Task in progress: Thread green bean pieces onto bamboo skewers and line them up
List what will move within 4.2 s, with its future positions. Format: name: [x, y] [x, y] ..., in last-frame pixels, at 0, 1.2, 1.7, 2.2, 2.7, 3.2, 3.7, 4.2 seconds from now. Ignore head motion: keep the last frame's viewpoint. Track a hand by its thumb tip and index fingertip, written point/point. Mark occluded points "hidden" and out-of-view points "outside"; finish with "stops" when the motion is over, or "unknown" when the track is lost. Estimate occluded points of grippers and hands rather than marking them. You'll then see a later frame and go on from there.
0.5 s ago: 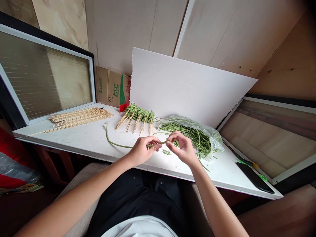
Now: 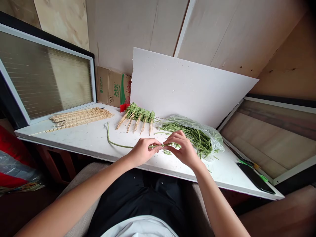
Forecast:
long green bean: [129, 147] [129, 145] [124, 148] [117, 146] [118, 147] [123, 147] [126, 145] [125, 145]
short green bean piece: [167, 153] [167, 153] [167, 153] [167, 153] [166, 150] [159, 146] [160, 146] [161, 149]
left hand: [163, 148]/[163, 147] [161, 148]/[160, 150] [161, 147]/[160, 151] [155, 137]/[155, 141] [151, 144]/[155, 143] [157, 149]/[158, 141] [158, 147]/[159, 147] [157, 149]/[158, 153]
right hand: [164, 147]/[163, 145] [162, 148]/[163, 148] [165, 145]/[165, 146] [166, 143]/[168, 143] [168, 140]/[166, 148] [158, 148]/[156, 146] [158, 147]/[159, 146] [158, 148]/[159, 150]

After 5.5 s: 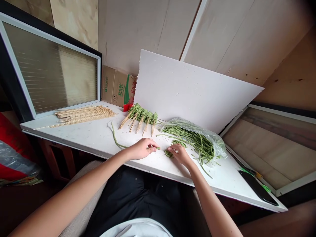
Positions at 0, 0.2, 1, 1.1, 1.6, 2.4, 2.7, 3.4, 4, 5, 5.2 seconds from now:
left hand: [158, 150]/[160, 149] [158, 149]/[161, 149] [160, 149]/[160, 146] [160, 149]/[159, 147] [159, 152]/[161, 154] [158, 154]/[160, 159] [157, 157]/[158, 161] [158, 158]/[158, 157] [159, 158]/[162, 144] [158, 154]/[159, 155] [156, 156]/[159, 160]
right hand: [168, 148]/[168, 151] [171, 145]/[168, 150] [167, 148]/[166, 147] [166, 149]/[166, 147] [162, 149]/[161, 152] [161, 152]/[162, 155] [176, 143]/[176, 144] [169, 146]/[167, 150] [158, 155]/[157, 155] [160, 152]/[159, 152] [159, 153]/[159, 156]

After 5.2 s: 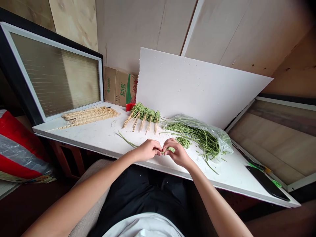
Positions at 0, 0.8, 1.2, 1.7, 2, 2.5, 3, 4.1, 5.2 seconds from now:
long green bean: [135, 147] [134, 144] [134, 146] [137, 143] [136, 144] [135, 145] [138, 145] [142, 145] [148, 142]
left hand: [160, 153]/[162, 157] [158, 150]/[159, 152] [159, 153]/[160, 154] [156, 148]/[161, 150] [157, 147]/[161, 147] [160, 149]/[163, 142] [160, 149]/[161, 150] [159, 155]/[160, 158] [159, 146]/[160, 140]
right hand: [163, 150]/[163, 153] [181, 140]/[180, 141] [172, 143]/[171, 144] [174, 141]/[171, 146] [178, 139]/[172, 142] [164, 147]/[161, 146] [164, 147]/[163, 148] [177, 141]/[174, 139] [160, 148]/[158, 145]

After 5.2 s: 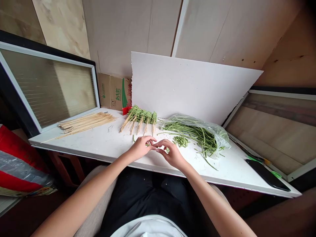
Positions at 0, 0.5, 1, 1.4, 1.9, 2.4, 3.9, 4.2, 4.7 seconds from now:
long green bean: [144, 144] [147, 143] [148, 147] [151, 148] [146, 149] [145, 148] [147, 147] stops
left hand: [156, 147]/[157, 142] [156, 145]/[156, 144] [155, 151]/[157, 153] [157, 153]/[159, 157] [157, 154]/[157, 154] [157, 153]/[157, 153] [156, 147]/[155, 147] [154, 150]/[157, 152] [158, 150]/[155, 156]
right hand: [156, 150]/[154, 146] [162, 144]/[159, 143] [163, 148]/[158, 150] [163, 147]/[162, 150] [178, 139]/[176, 139] unknown

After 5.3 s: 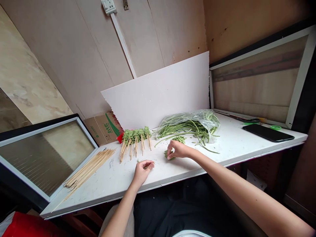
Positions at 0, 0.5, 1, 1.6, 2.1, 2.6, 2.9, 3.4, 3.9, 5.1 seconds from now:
long green bean: [145, 166] [146, 166] [146, 166] [149, 165] [150, 169] [151, 171] [150, 169] [151, 169] [151, 167] [153, 167]
left hand: [155, 163]/[155, 163] [155, 164]/[156, 162] [156, 165]/[154, 159] [156, 164]/[155, 162] [158, 168]/[157, 168] [159, 169]/[158, 173] [159, 168]/[158, 169] [160, 168]/[159, 168] stops
right hand: [166, 160]/[168, 157] [164, 154]/[165, 155] [156, 166]/[154, 166] [159, 163]/[157, 161] [160, 165]/[157, 168] [164, 160]/[161, 164] [169, 144]/[170, 144] [170, 165]/[169, 162] [163, 165]/[162, 161] [161, 163]/[158, 166]

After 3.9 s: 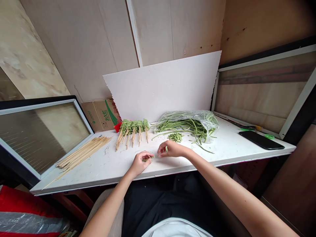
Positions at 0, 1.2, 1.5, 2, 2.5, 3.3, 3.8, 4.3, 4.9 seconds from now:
left hand: [153, 159]/[154, 156] [155, 158]/[155, 158] [153, 161]/[154, 164] [153, 158]/[152, 164] [152, 154]/[152, 156] [152, 157]/[152, 159] stops
right hand: [160, 157]/[159, 154] [158, 155]/[154, 158] [158, 158]/[154, 161] [159, 156]/[154, 160] [153, 153]/[152, 155] [154, 154]/[152, 156] [164, 147]/[161, 145] [166, 161]/[164, 156] [166, 159]/[163, 156]

